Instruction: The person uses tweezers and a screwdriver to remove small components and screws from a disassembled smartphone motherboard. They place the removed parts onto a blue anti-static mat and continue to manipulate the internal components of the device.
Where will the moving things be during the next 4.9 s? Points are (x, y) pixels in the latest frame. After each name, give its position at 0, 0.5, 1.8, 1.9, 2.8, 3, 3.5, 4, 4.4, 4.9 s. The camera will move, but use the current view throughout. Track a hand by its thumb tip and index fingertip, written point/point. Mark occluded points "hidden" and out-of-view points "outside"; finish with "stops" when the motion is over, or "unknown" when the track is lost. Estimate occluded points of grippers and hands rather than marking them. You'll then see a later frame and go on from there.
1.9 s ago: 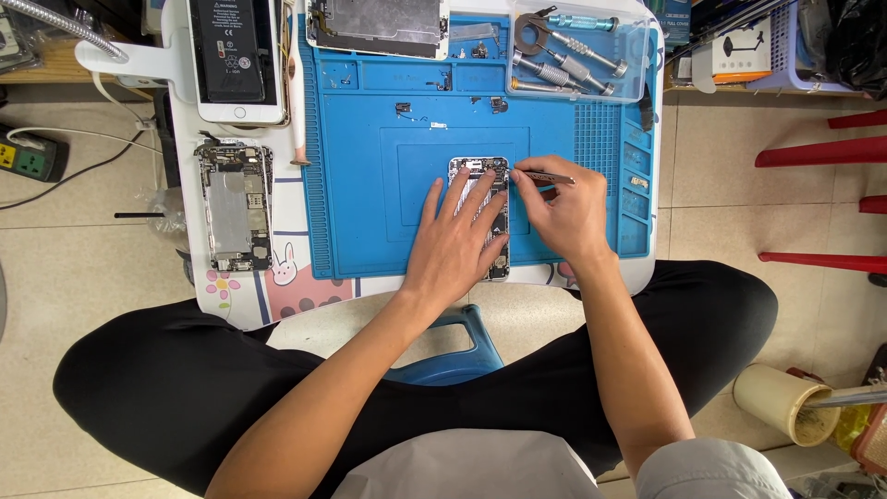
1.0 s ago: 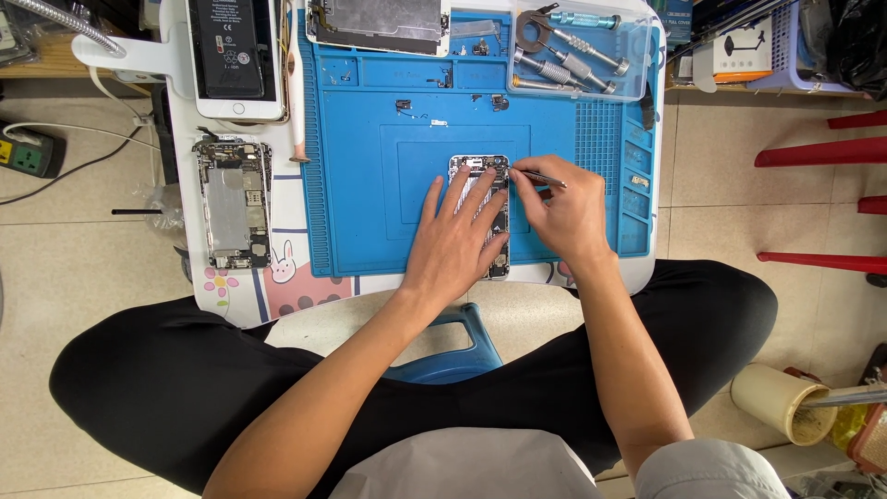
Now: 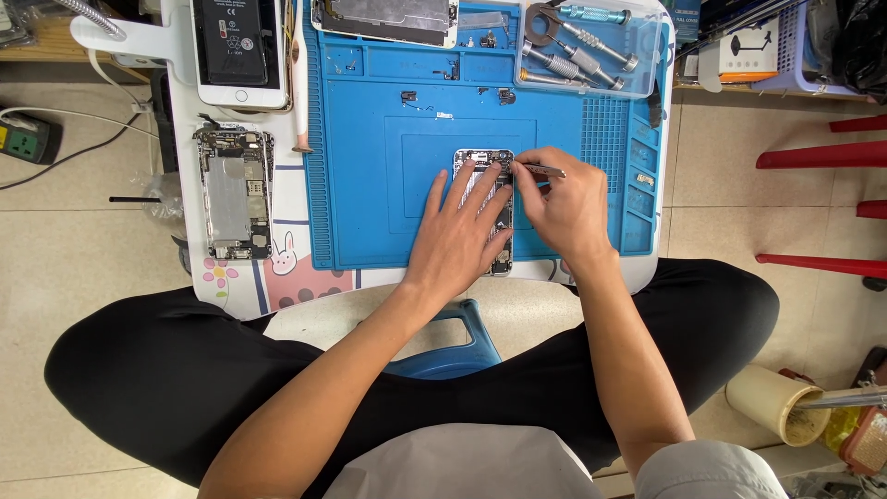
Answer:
metal tweezers: (538, 168) (549, 167) (543, 173) (544, 173) (568, 146) (570, 146) (578, 141) stops
right hand: (519, 162)/(517, 165) (522, 164)/(525, 166) (522, 167)/(517, 164) (523, 167)/(518, 165) (552, 132)/(549, 125) (549, 134)/(548, 127) (559, 133)/(557, 125) (562, 131)/(560, 122) (558, 126)/(556, 119) (558, 131)/(556, 126)

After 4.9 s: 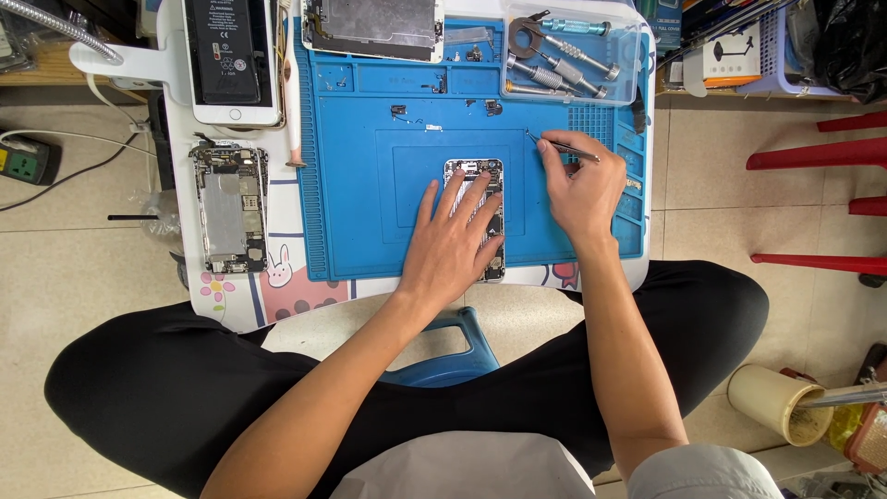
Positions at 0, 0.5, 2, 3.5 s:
opened smartphone chassis with motherboard: (474, 219) (474, 219) (470, 223) (447, 208)
metal tweezers: (565, 148) (597, 176) (564, 206) hidden
left hand: (503, 235)/(499, 199) (502, 236)/(499, 199) (460, 178)/(451, 181) (476, 217)/(470, 210)
right hand: (545, 140)/(543, 136) (574, 168)/(575, 163) (446, 273)/(497, 202) (509, 165)/(510, 157)

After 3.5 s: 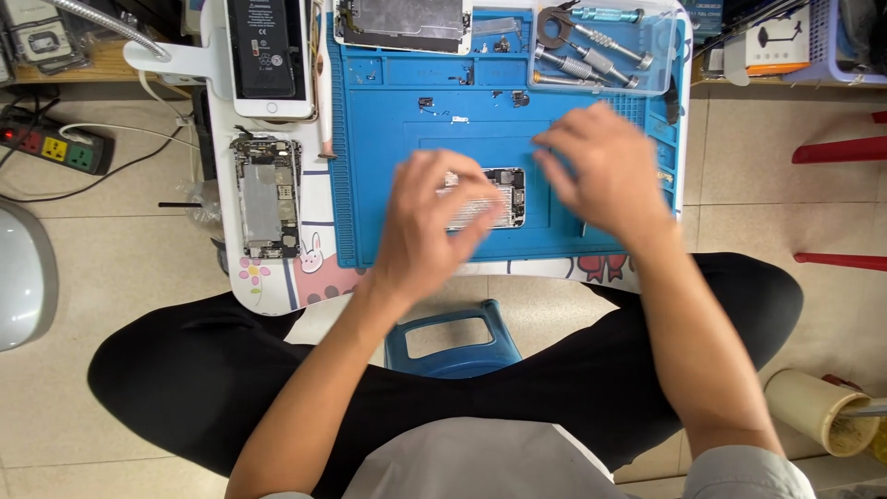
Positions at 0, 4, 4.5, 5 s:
right hand: (537, 156)/(538, 148) (598, 175)/(594, 169) (594, 176)/(585, 173) (576, 181)/(574, 169)

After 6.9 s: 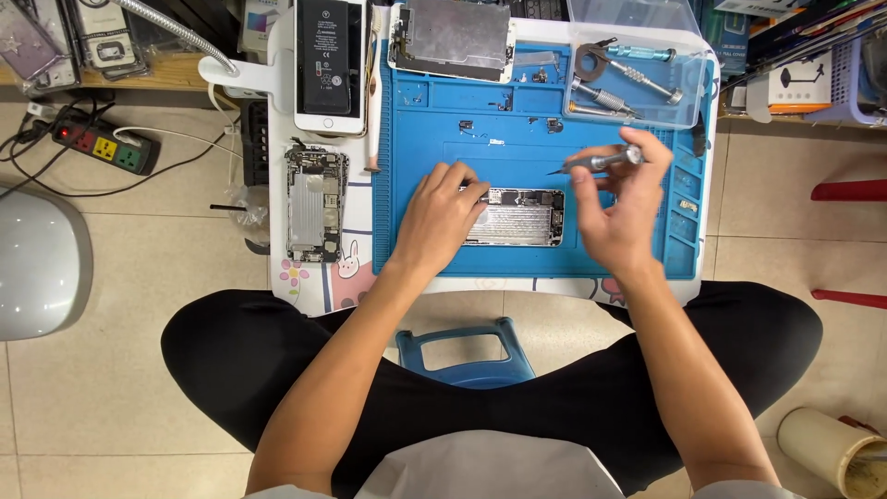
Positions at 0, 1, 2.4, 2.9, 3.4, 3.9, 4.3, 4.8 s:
silver precision screwdriver: (600, 161) (531, 176) (517, 188) stops
right hand: (577, 168)/(623, 134) (517, 187)/(536, 155) (521, 180)/(516, 174) (512, 185)/(511, 176) (523, 182)/(517, 174) stops

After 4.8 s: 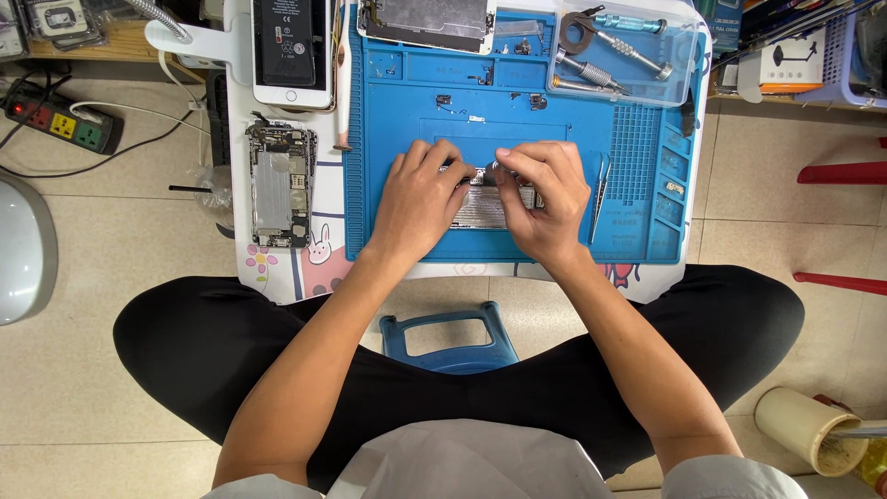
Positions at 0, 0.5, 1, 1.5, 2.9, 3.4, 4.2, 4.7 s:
metal tweezers: (600, 197) (600, 197) (600, 197) (600, 197) (600, 197) (600, 197) (601, 168) (638, 163)
silver precision screwdriver: (493, 166) (493, 167) (498, 160) (500, 156) (624, 63) (616, 69) stops
right hand: (502, 164)/(494, 152) (503, 164)/(493, 151) (491, 168)/(506, 132) (499, 170)/(517, 126) (616, 66)/(619, 51) (624, 114)/(632, 102) (622, 187)/(609, 163) (613, 166)/(622, 178)

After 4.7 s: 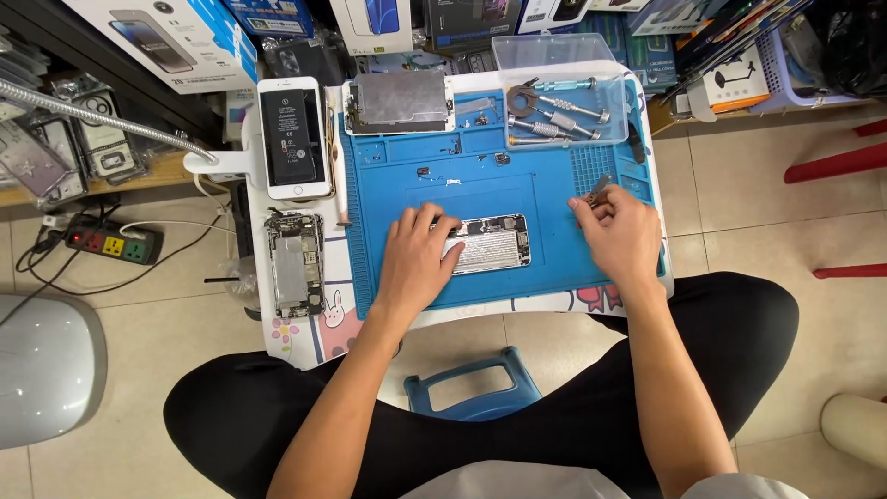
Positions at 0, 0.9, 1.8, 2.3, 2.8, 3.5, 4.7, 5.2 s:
opened smartphone chassis with motherboard: (478, 245) (476, 253) (476, 256) (476, 254) (476, 254) (471, 258) (435, 245) (443, 245)
metal tweezers: (596, 194) (507, 237) (495, 241) (496, 240) (493, 238) (526, 238) (488, 287) (537, 254)
left hand: (460, 245)/(455, 231) (461, 248)/(456, 232) (460, 252)/(459, 234) (461, 252)/(460, 235) (461, 252)/(460, 234) (461, 250)/(456, 234) (438, 212)/(425, 184) (456, 223)/(450, 187)
right hand: (578, 200)/(589, 209) (478, 233)/(477, 233) (473, 239)/(472, 237) (474, 239)/(474, 237) (476, 238)/(474, 236) (512, 217)/(499, 219) (459, 284)/(464, 274) (508, 251)/(512, 245)

